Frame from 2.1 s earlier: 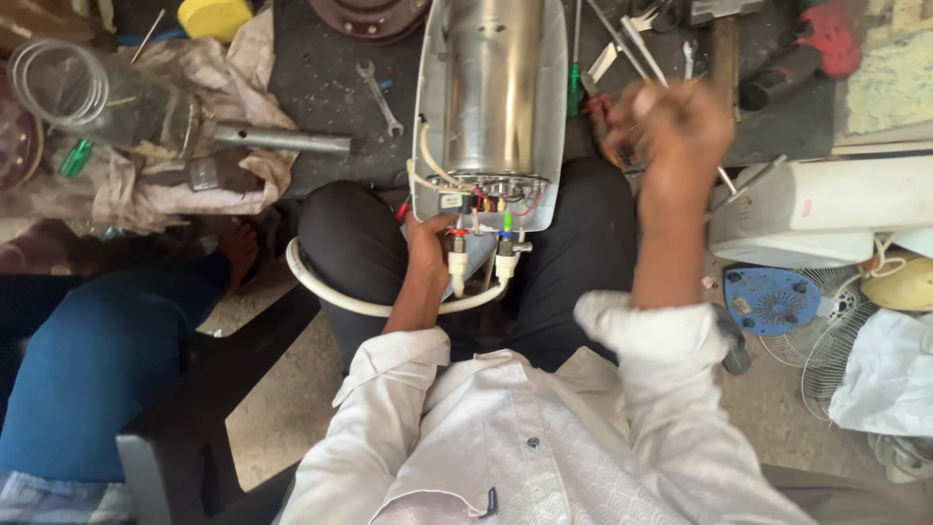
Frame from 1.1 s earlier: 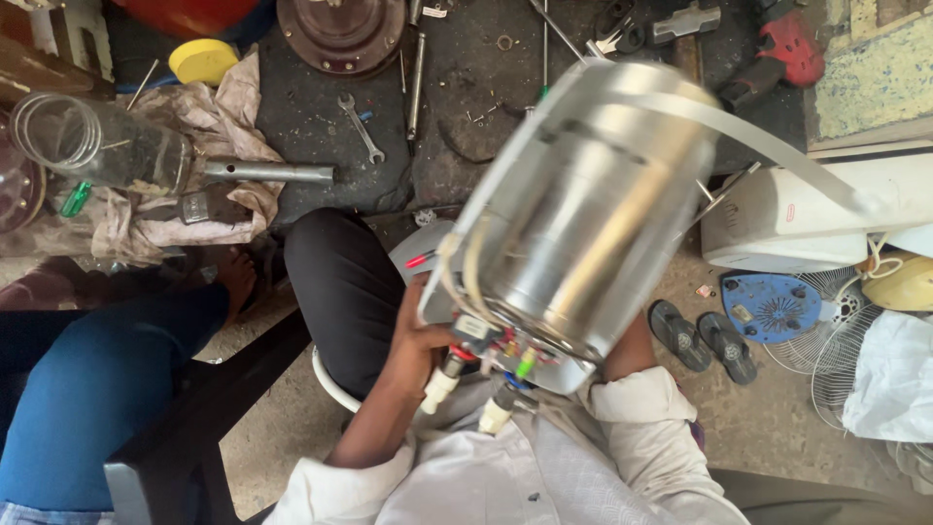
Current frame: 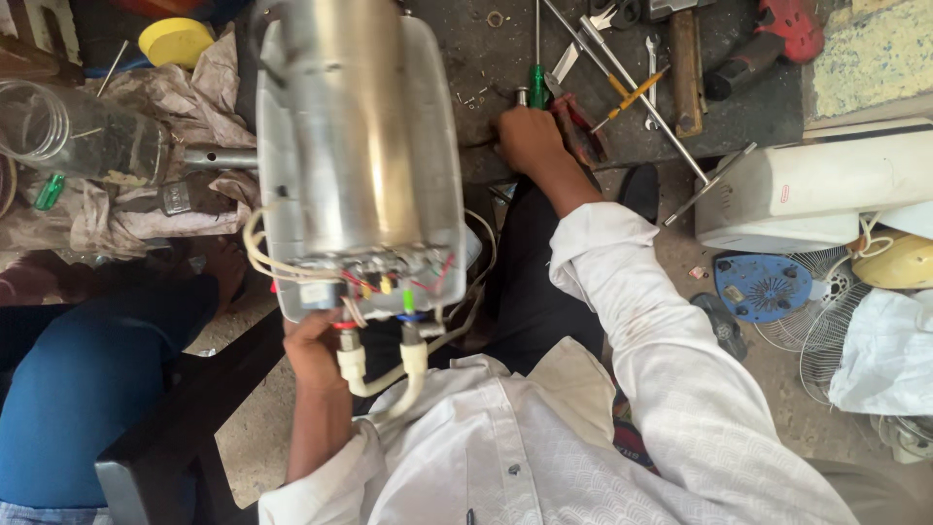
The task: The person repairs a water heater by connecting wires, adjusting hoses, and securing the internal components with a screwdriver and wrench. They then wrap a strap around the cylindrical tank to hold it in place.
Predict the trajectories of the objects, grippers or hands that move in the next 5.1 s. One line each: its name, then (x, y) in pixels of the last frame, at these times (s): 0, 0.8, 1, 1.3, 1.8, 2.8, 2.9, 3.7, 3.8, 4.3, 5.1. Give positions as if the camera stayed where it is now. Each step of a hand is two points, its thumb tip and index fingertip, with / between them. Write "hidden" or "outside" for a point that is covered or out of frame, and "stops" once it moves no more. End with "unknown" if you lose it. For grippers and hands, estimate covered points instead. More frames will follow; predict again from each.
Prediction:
water heater with steel tank: (360, 160) (462, 147) (445, 135) (446, 125) stops
black rubber strip: (478, 141) (614, 191) (595, 171) (567, 159) (493, 206) (518, 225) (515, 195) (473, 19) (466, 17) outside (423, 29)
left hand: (336, 310)/(321, 269) (408, 255)/(394, 221) (405, 248)/(391, 209) (411, 242)/(395, 207) (464, 229)/(450, 178) (447, 196)/(452, 200) (436, 171)/(444, 170) (412, 50)/(404, 53) (411, 48)/(398, 57) (413, 45)/(412, 38) (401, 52)/(395, 37)
right hand: (504, 146)/(509, 138) (656, 172)/(655, 158) (644, 167)/(637, 161) (617, 150)/(607, 143) (557, 184)/(547, 189) (555, 204)/(552, 213) (563, 189)/(558, 196) (506, 41)/(504, 57) (495, 40)/(496, 54) outside/(468, 14) outside/(394, 2)

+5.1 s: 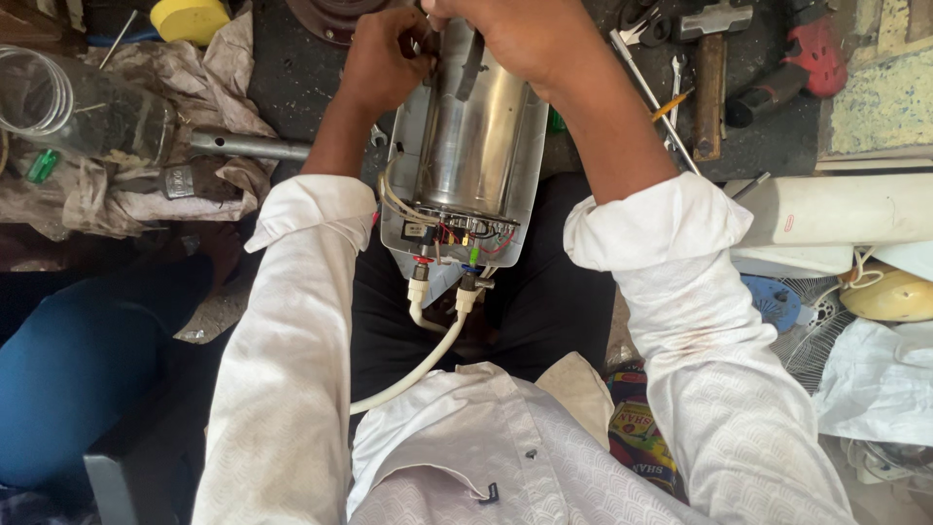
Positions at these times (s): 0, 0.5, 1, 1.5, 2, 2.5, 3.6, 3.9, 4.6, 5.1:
black rubber strip: (472, 58) (496, 86) (500, 89) (480, 79) (476, 81) (460, 85) (468, 61) (458, 66) (510, 67) (467, 66)
left hand: (427, 58)/(423, 42) (427, 61)/(429, 40) (445, 87)/(432, 72) (435, 73)/(437, 60) (420, 75)/(416, 57) (430, 58)/(430, 45) (422, 54)/(430, 45) (420, 56)/(428, 47) (417, 59)/(426, 45) (425, 43)/(428, 36)
right hand: outside/(435, 16) (467, 34)/(475, 52) (470, 33)/(485, 51) (453, 28)/(459, 37) (448, 31)/(457, 42) (441, 39)/(448, 52) (474, 66)/(486, 83) (465, 70)/(477, 86) (543, 77)/(554, 94) (468, 91)/(480, 42)

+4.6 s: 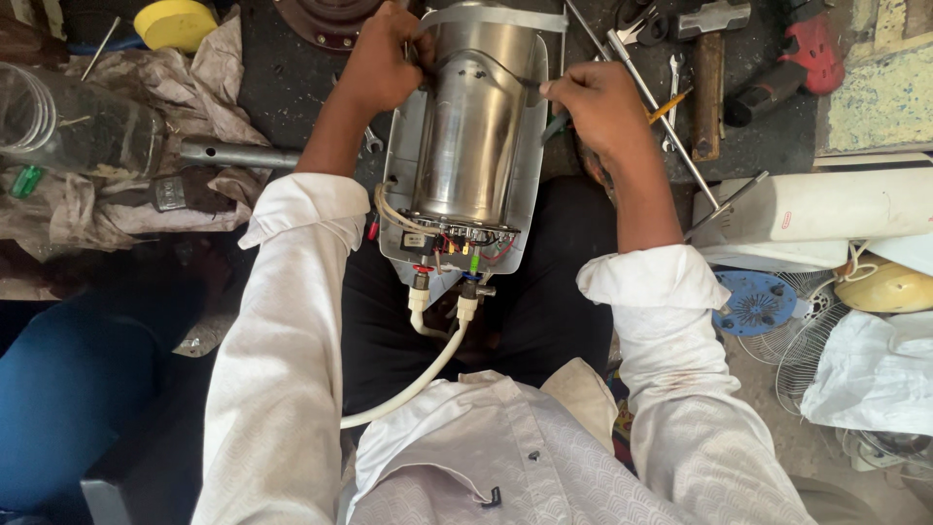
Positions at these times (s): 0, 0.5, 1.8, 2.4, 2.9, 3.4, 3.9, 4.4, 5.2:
black rubber strip: (510, 74) (467, 75) (502, 70) (477, 91) (443, 72) (414, 60) (443, 85) (443, 49) (477, 57)
left hand: (414, 67)/(424, 54) (422, 50)/(425, 44) (423, 45)/(425, 22) (419, 53)/(421, 42) (429, 63)/(413, 51) (410, 64)/(403, 39) (419, 46)/(410, 40) (418, 67)/(411, 55) (425, 68)/(420, 49)
right hand: (544, 85)/(555, 102) (469, 102)/(480, 52) (488, 49)/(502, 73) (461, 9)/(462, 37) (419, 10)/(428, 43) (410, 16)/(420, 43) (428, 51)/(438, 55) (457, 46)/(456, 49) (532, 78)/(536, 71)

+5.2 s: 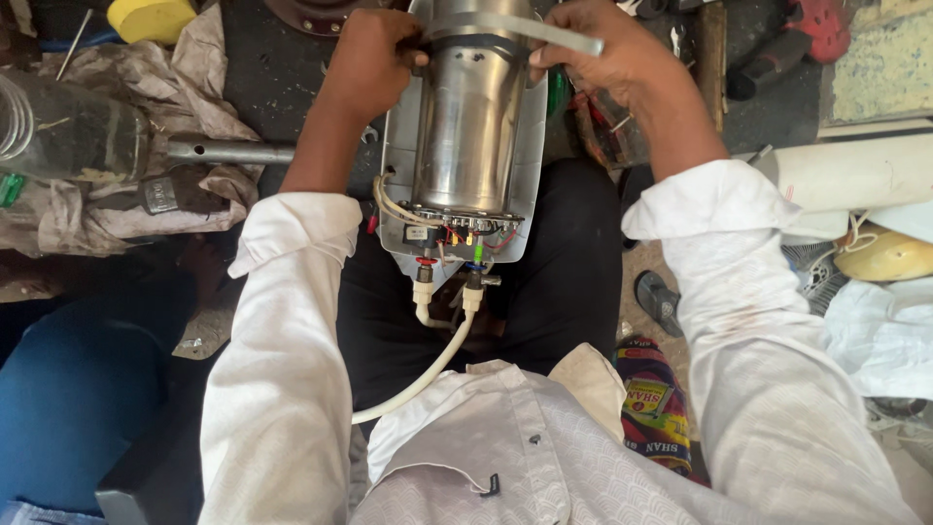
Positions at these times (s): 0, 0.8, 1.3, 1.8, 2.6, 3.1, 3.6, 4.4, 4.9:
black rubber strip: (478, 41) (508, 48) (516, 61) (524, 66) (526, 66) (527, 64) (530, 72) (528, 77) (528, 69)
silver metal band: (518, 25) (560, 12) (575, 37) (601, 29) (626, 27) (632, 28) (613, 40) (590, 29) (600, 32)
left hand: (424, 54)/(419, 34) (494, 36)/(427, 63) (517, 35)/(447, 11) (532, 29)/outside (531, 31)/(492, 31) (533, 32)/outside (520, 45)/(510, 41) (522, 59)/(508, 37) (508, 61)/(510, 41)
right hand: (537, 60)/(540, 53) (534, 85)/(536, 72) (530, 89)/(533, 77) (535, 84)/(532, 72) (538, 90)/(535, 71) (536, 87)/(534, 68) (535, 89)/(533, 73) (546, 75)/(550, 60) (547, 79)/(552, 65)

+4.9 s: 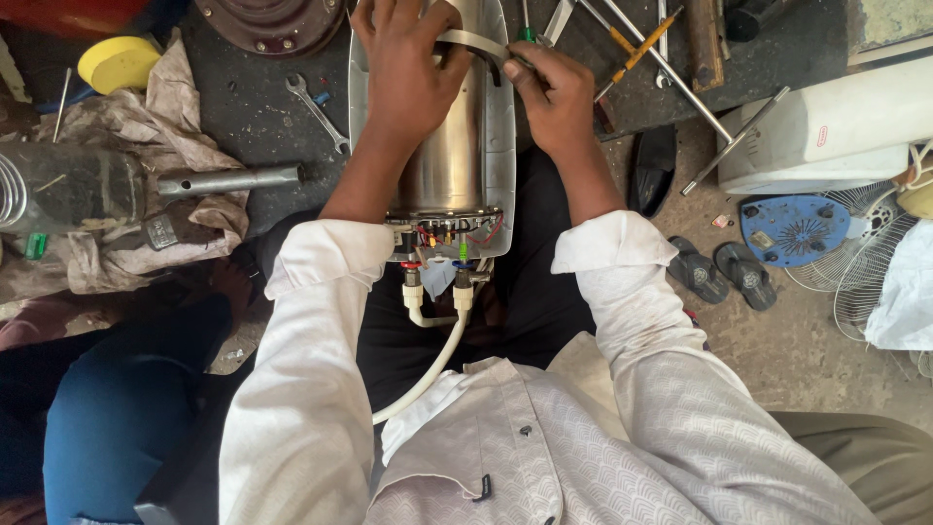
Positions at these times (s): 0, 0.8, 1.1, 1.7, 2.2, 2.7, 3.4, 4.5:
left hand: (457, 52)/(454, 32) (459, 45)/(446, 18) (459, 44)/(447, 11) (461, 43)/(453, 21) (454, 49)/(465, 27) (472, 49)/(471, 41) (470, 40)/(469, 36) (476, 57)/(471, 47)
right hand: (506, 64)/(510, 47) (495, 59)/(494, 38) (491, 53)/(492, 32) (490, 58)/(490, 40) (492, 62)/(490, 55) (492, 71)/(487, 65) (501, 63)/(508, 69) (495, 78)/(504, 73)

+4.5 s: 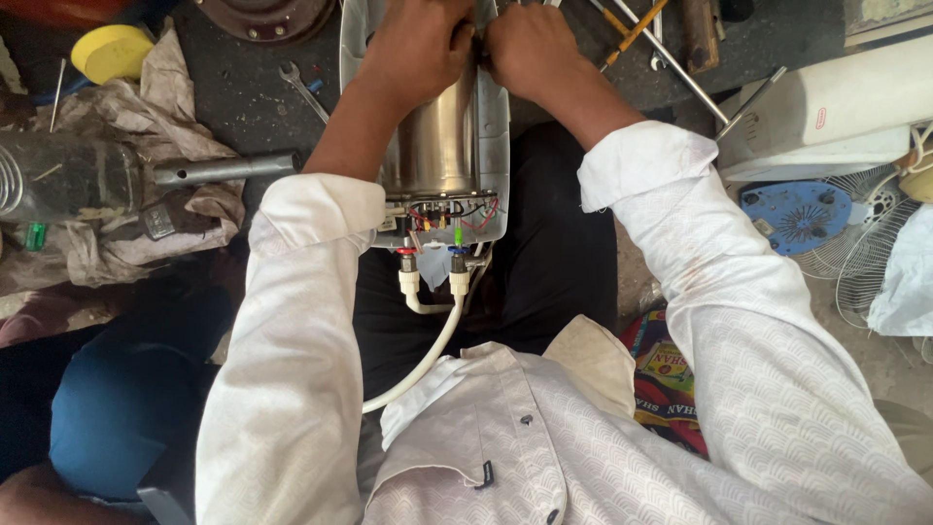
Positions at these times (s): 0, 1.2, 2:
right hand: (487, 58)/(497, 53) (501, 50)/(498, 37) (506, 30)/(504, 19)

